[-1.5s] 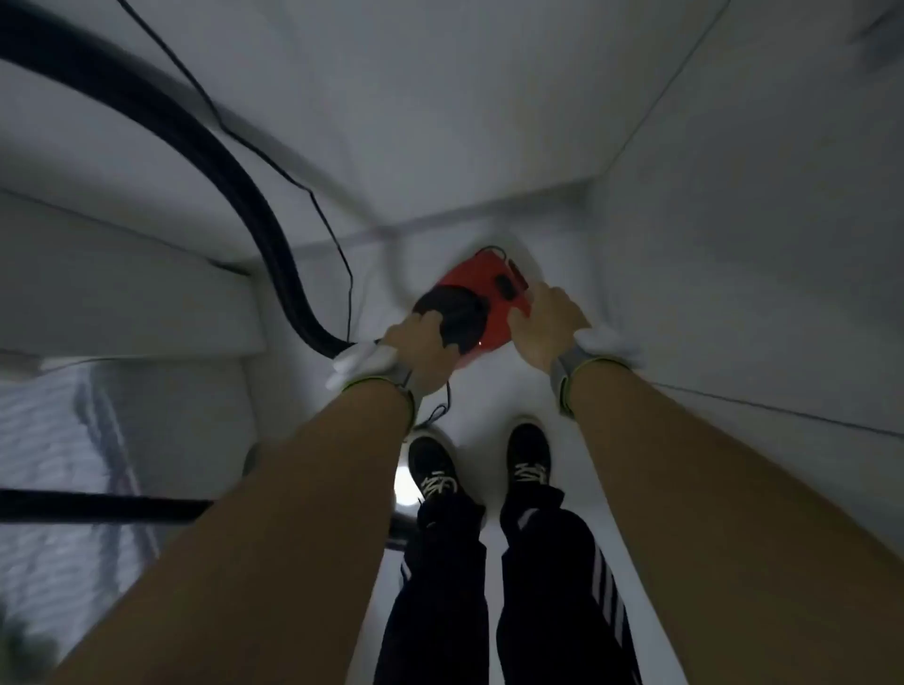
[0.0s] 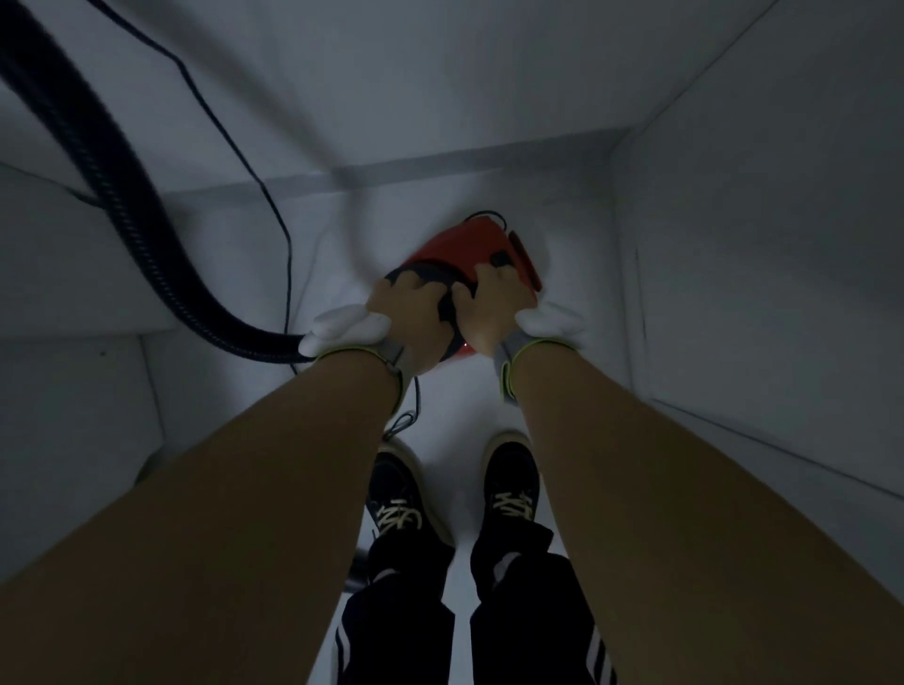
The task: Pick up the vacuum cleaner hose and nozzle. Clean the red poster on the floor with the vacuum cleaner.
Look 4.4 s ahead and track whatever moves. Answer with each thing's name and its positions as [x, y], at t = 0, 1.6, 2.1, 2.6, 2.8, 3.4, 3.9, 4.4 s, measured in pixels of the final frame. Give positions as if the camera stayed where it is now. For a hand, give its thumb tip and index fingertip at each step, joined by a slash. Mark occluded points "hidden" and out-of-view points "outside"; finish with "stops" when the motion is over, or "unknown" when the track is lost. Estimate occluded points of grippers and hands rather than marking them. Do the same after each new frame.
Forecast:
black vacuum hose with wand and nozzle: [120, 191] outside outside outside outside outside outside outside

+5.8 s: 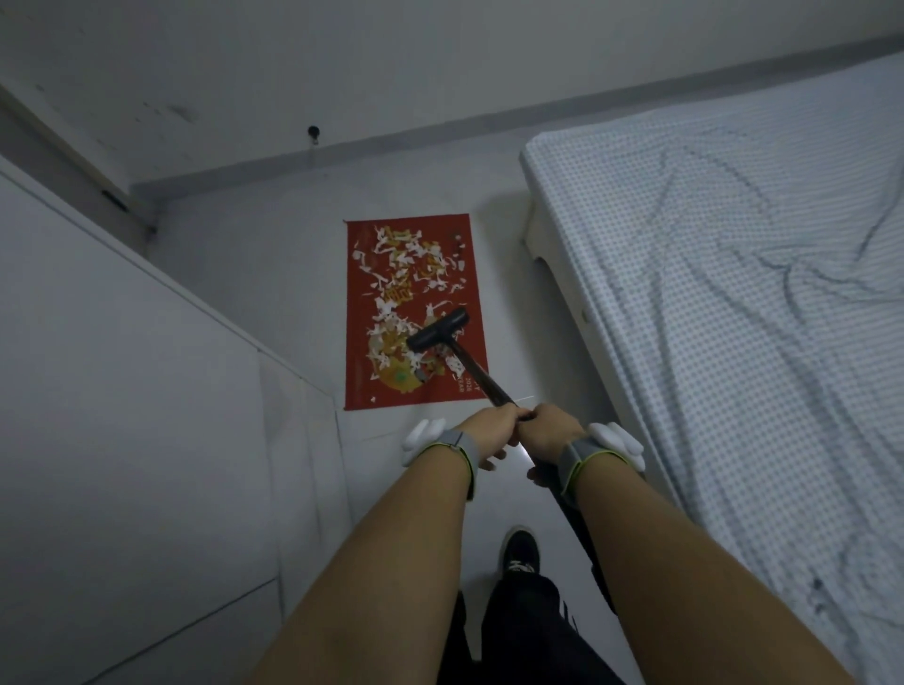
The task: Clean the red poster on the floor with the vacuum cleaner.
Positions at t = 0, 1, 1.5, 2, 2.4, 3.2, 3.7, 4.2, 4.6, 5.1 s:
black vacuum hose with wand and nozzle: [486, 383] [492, 347] [507, 360] [521, 372] [547, 351] [497, 343] [510, 361] [529, 375] [515, 316] [460, 213]
left hand: [524, 407]/[525, 422] [502, 369]/[504, 385] unknown

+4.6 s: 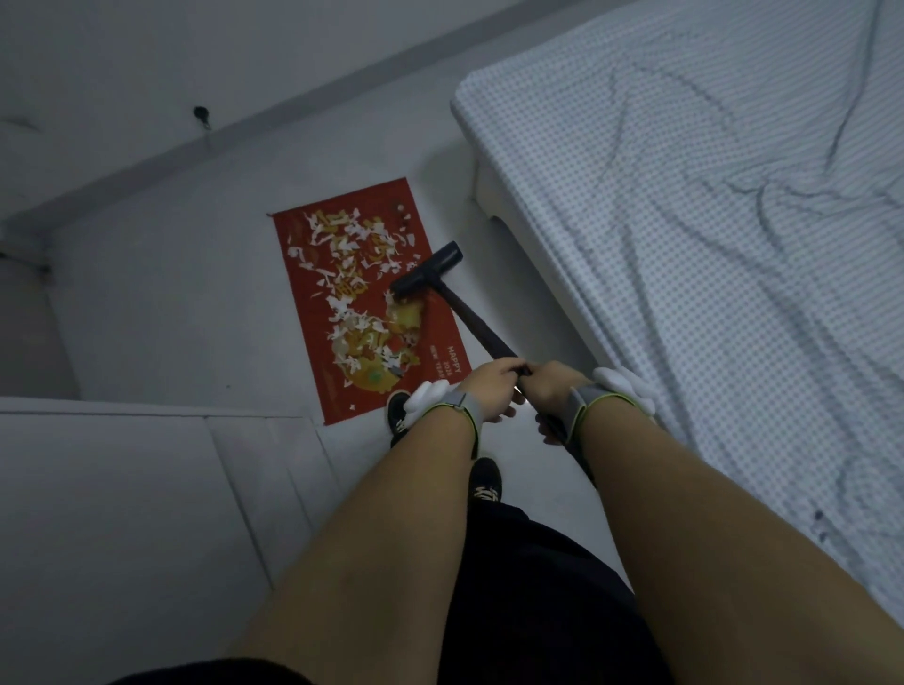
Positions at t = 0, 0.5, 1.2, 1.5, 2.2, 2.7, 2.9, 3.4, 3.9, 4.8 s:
black vacuum hose with wand and nozzle: [489, 340] [398, 225] [360, 146] [360, 132] [361, 157] [381, 201] [391, 217] [412, 258] [436, 278] [389, 195]
left hand: [514, 367]/[530, 363] [429, 264]/[443, 249] [373, 166]/[387, 167] [379, 152]/[387, 155] [377, 180]/[382, 183] [397, 223]/[404, 224] [408, 240]/[418, 238] [433, 281]/[449, 281] [478, 299]/[485, 300] [416, 211]/[425, 216]
right hand: [532, 382]/[525, 392] [430, 258]/[429, 267] [372, 172]/[376, 181] [377, 164]/[370, 173] [374, 174]/[379, 196] [405, 235]/[389, 248] [414, 248]/[406, 251] [436, 287]/[433, 293] [484, 305]/[476, 326] [405, 213]/[401, 228]

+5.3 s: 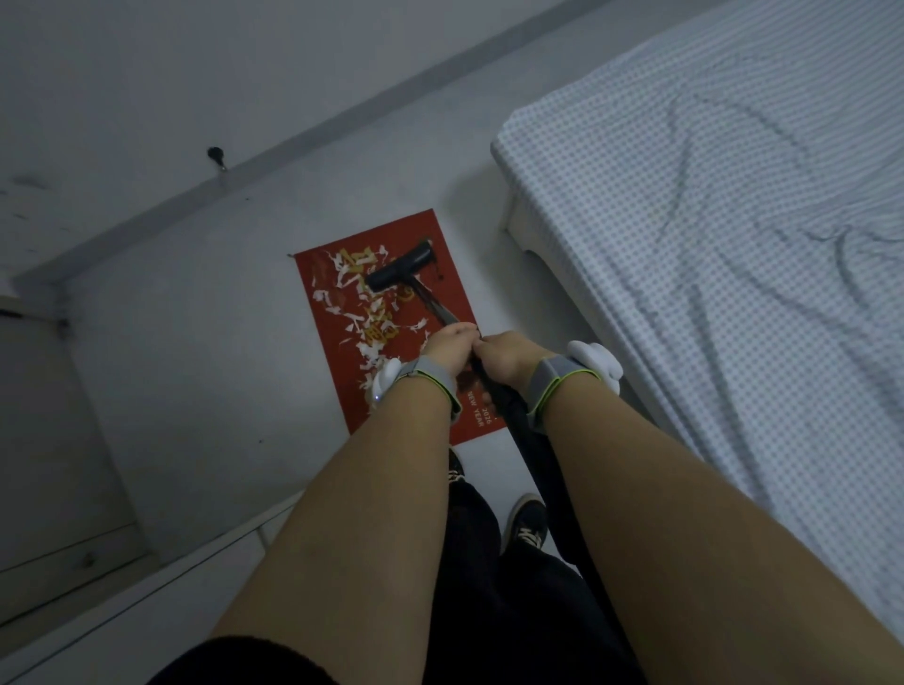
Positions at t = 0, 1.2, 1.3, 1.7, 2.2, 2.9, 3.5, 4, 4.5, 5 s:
black vacuum hose with wand and nozzle: [446, 316] [547, 465] [554, 471] [570, 493] [505, 416] [395, 312] [355, 262] [367, 274] [409, 314] [470, 375]
left hand: [474, 334]/[481, 328] [604, 471]/[610, 495] [616, 481]/[620, 503] [635, 501]/[639, 509] [547, 414]/[556, 419] [420, 325]/[435, 319] [371, 261]/[394, 278] [387, 279]/[405, 292] [432, 317]/[447, 333] [499, 386]/[511, 403]
right hand: [484, 349]/[476, 376] [624, 481]/[633, 533] [635, 487]/[646, 538] [656, 531]/[676, 547] [581, 470]/[582, 478] [425, 335]/[440, 360] [377, 291]/[395, 300] [393, 296]/[403, 313] [445, 340]/[450, 357] [516, 403]/[515, 426]

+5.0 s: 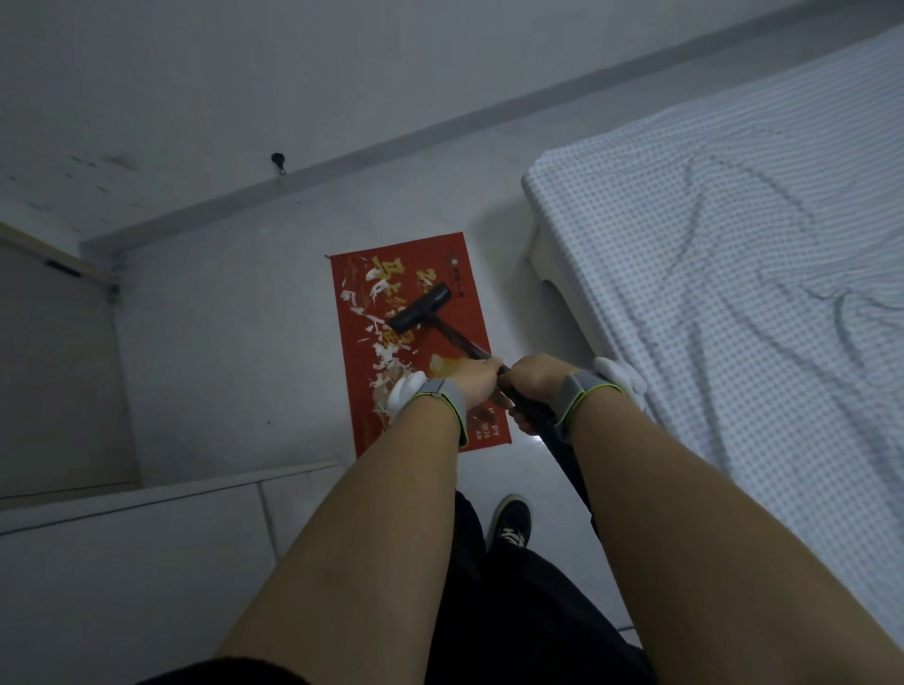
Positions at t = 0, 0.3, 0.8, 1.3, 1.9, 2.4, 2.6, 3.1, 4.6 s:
black vacuum hose with wand and nozzle: [473, 352] [492, 379] [489, 352] [454, 299] [440, 300] [486, 354] [502, 373] [524, 402] [343, 277]
left hand: [496, 363]/[505, 380] [523, 394]/[528, 412] [516, 370]/[529, 380] [472, 305]/[490, 325] [456, 305]/[468, 327] [508, 358]/[514, 379] [529, 381]/[531, 401] [554, 412]/[548, 421] [359, 283]/[378, 283]
right hand: [510, 382]/[507, 404] [536, 412]/[533, 433] [531, 406]/[529, 411] [476, 338]/[477, 349] [463, 329]/[464, 349] [516, 384]/[517, 404] [536, 401]/[534, 422] [567, 436]/[568, 458] [361, 296]/[376, 318]

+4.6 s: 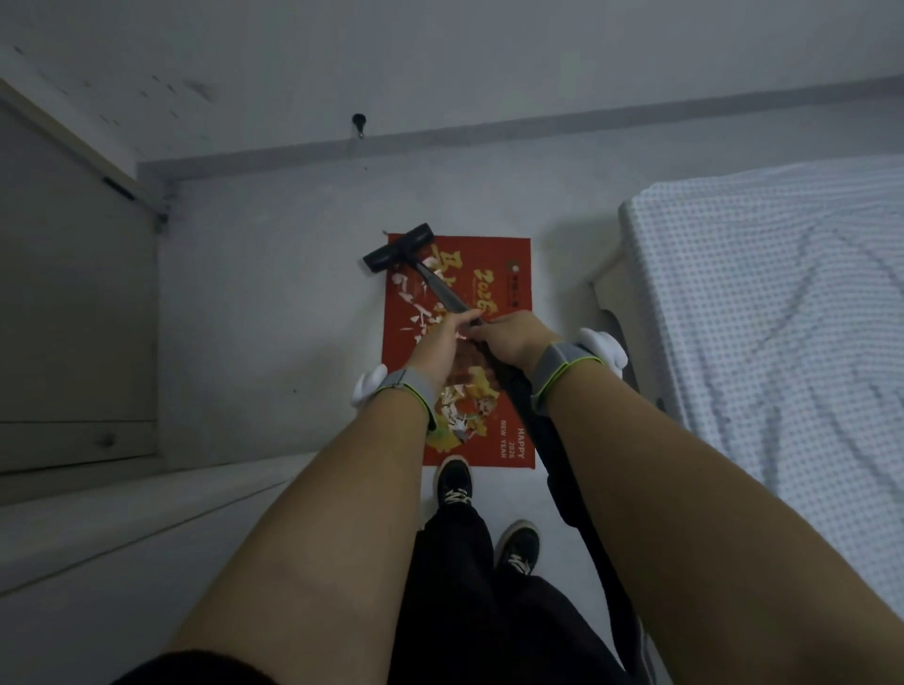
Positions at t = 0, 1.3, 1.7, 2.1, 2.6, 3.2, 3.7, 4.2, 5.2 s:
black vacuum hose with wand and nozzle: [452, 301] [459, 309] [502, 367] [529, 409] [518, 379] [548, 397] [582, 456] [592, 419] [458, 283]
left hand: [471, 314]/[488, 316] [480, 319]/[503, 329] [524, 376]/[543, 385] [558, 420]/[572, 427] [550, 395]/[564, 403] [577, 405]/[587, 420] [622, 472]/[616, 482] [597, 446]/[615, 431] [463, 327]/[470, 295]
right hand: [468, 327]/[474, 352] [494, 336]/[501, 364] [538, 396]/[544, 426] [566, 438]/[572, 472] [557, 410]/[557, 444] [580, 432]/[579, 467] [622, 492]/[622, 523] [617, 483]/[614, 484] [472, 308]/[475, 330]

